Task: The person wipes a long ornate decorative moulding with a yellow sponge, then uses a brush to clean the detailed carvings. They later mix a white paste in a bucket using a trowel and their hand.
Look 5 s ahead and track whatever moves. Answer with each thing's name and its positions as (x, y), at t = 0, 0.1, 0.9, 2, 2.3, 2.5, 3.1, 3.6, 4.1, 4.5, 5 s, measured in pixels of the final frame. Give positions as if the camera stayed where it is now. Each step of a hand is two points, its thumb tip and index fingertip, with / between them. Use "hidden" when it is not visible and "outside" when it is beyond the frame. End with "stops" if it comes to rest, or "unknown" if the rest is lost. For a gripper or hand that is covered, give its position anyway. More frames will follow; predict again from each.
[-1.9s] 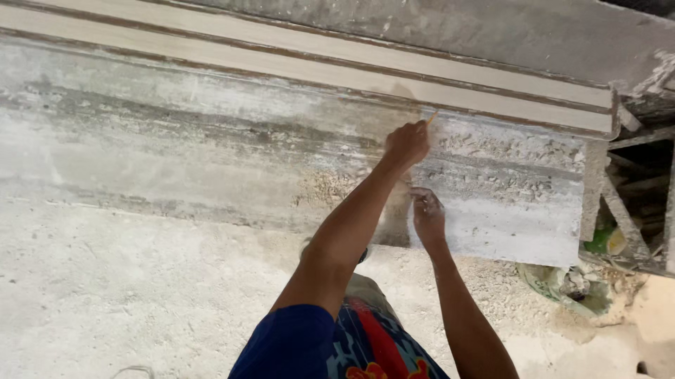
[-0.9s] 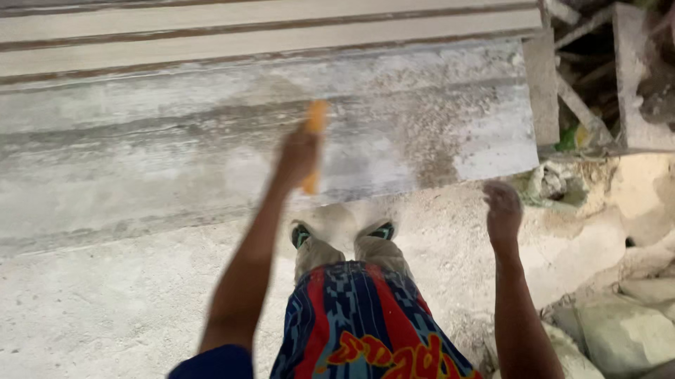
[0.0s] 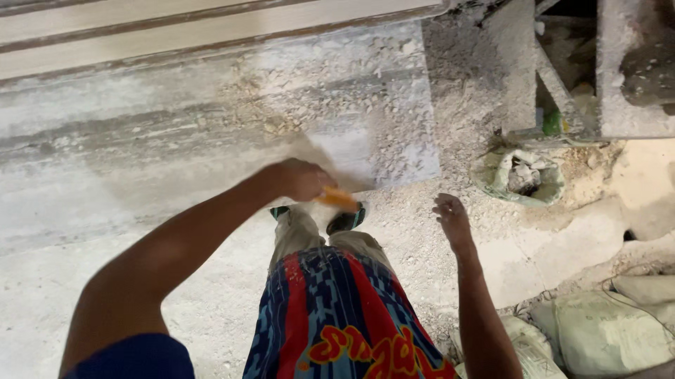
orange plastic scraper: (335, 198) (353, 175) (176, 160) (255, 106) (359, 61) (250, 96) (376, 106) (488, 77) (397, 136) (239, 194) outside
left hand: (328, 188)/(344, 185) (372, 174)/(370, 174) (171, 150)/(168, 142) (282, 86)/(276, 89) (351, 86)/(347, 74) (289, 105)/(277, 91) (389, 98)/(386, 93) (507, 87)/(505, 94) (393, 125)/(389, 116) (227, 194)/(229, 188) outside
right hand: (439, 201)/(437, 193) (437, 201)/(435, 193) (446, 141)/(453, 132) (437, 133)/(450, 128) (437, 139)/(450, 133) (431, 139)/(444, 135) (439, 141)/(447, 132) (517, 174)/(512, 158) (447, 123)/(434, 118) (256, 126)/(257, 140) (88, 296)/(116, 291)

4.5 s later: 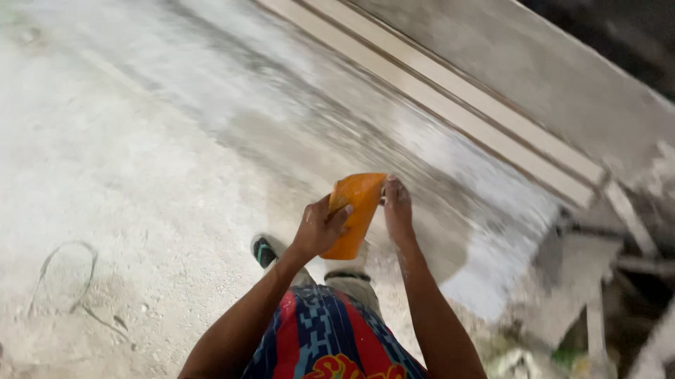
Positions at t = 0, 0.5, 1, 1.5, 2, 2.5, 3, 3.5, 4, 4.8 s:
orange plastic scraper: (353, 214) (67, 162) outside outside outside outside outside outside outside outside
left hand: (349, 208)/(347, 203) (41, 162)/(55, 160) outside outside outside outside outside outside outside outside
right hand: (392, 178)/(380, 186) (166, 178)/(181, 190) (76, 108)/(96, 110) (18, 35)/(30, 35) outside outside outside outside outside outside

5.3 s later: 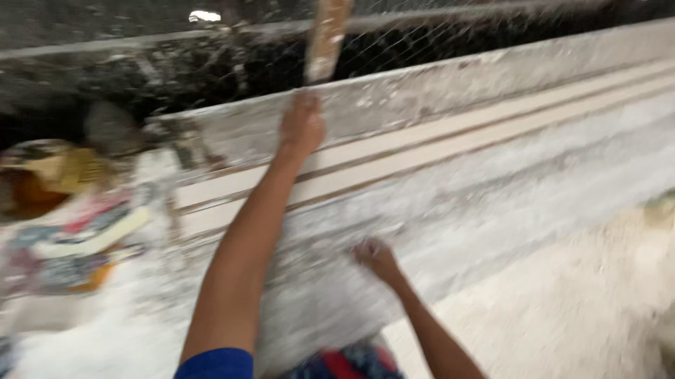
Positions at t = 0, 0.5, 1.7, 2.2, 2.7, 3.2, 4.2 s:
long grey ornate cornice mould: (422, 95) (410, 104) (401, 167) (417, 238) (435, 252) (442, 250) (468, 245)
left hand: (323, 108)/(318, 76) (311, 113)/(297, 97) (317, 217)/(318, 216) (322, 313)/(317, 317) (318, 342)/(318, 334) (329, 337)/(345, 324) (362, 326)/(382, 311)
right hand: (355, 238)/(346, 233) (450, 199)/(441, 188) (535, 125)/(521, 118) (547, 201)/(536, 192) (548, 227)/(537, 221) (559, 237)/(543, 224) (513, 249)/(524, 249)

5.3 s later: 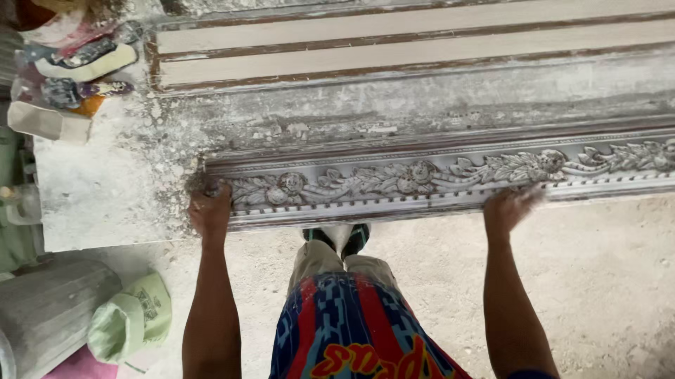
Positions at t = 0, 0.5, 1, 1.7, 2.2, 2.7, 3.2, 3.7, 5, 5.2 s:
long grey ornate cornice mould: (443, 177) (435, 168) (428, 163) (428, 160) (424, 178) stops
left hand: (225, 181)/(198, 188) (222, 175)/(205, 176) (207, 168)/(193, 177) (200, 182)/(190, 188) (172, 169)/(136, 151) (108, 112)/(79, 83) outside outside outside outside
right hand: (516, 172)/(540, 176) (506, 156)/(547, 164) (487, 154)/(521, 159) (469, 166)/(499, 152) (291, 176)/(288, 167) (147, 111)/(151, 103) (136, 116)/(145, 110) (145, 128)/(150, 128) (174, 147)/(178, 146) (187, 153)/(192, 153)

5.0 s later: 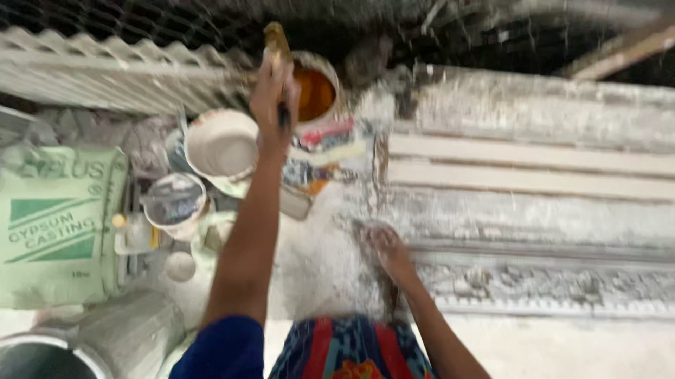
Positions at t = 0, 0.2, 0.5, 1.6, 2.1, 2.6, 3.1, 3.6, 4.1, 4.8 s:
wide yellow-bristled paintbrush: (278, 68) (274, 84) (363, 206) outside outside outside outside outside outside outside
left hand: (294, 77)/(292, 67) (283, 88)/(274, 74) (351, 198)/(343, 180) outside outside outside outside outside outside outside
right hand: (372, 233)/(365, 228) (382, 240)/(376, 236) (446, 296)/(439, 294) outside outside outside outside outside outside outside

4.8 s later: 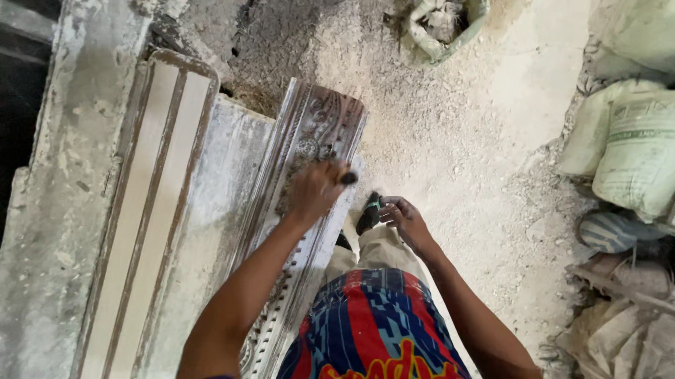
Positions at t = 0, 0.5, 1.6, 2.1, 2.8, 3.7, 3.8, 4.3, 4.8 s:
wide yellow-bristled paintbrush: (332, 176) (368, 70) (307, 257) (267, 341) outside outside outside outside outside
left hand: (348, 175)/(343, 168) (373, 82)/(368, 70) (312, 267)/(316, 255) (275, 348)/(278, 332) outside outside outside outside outside
right hand: (389, 203)/(380, 198) (410, 195)/(402, 189) (359, 294)/(355, 282) (352, 376)/(348, 360) outside outside outside outside outside

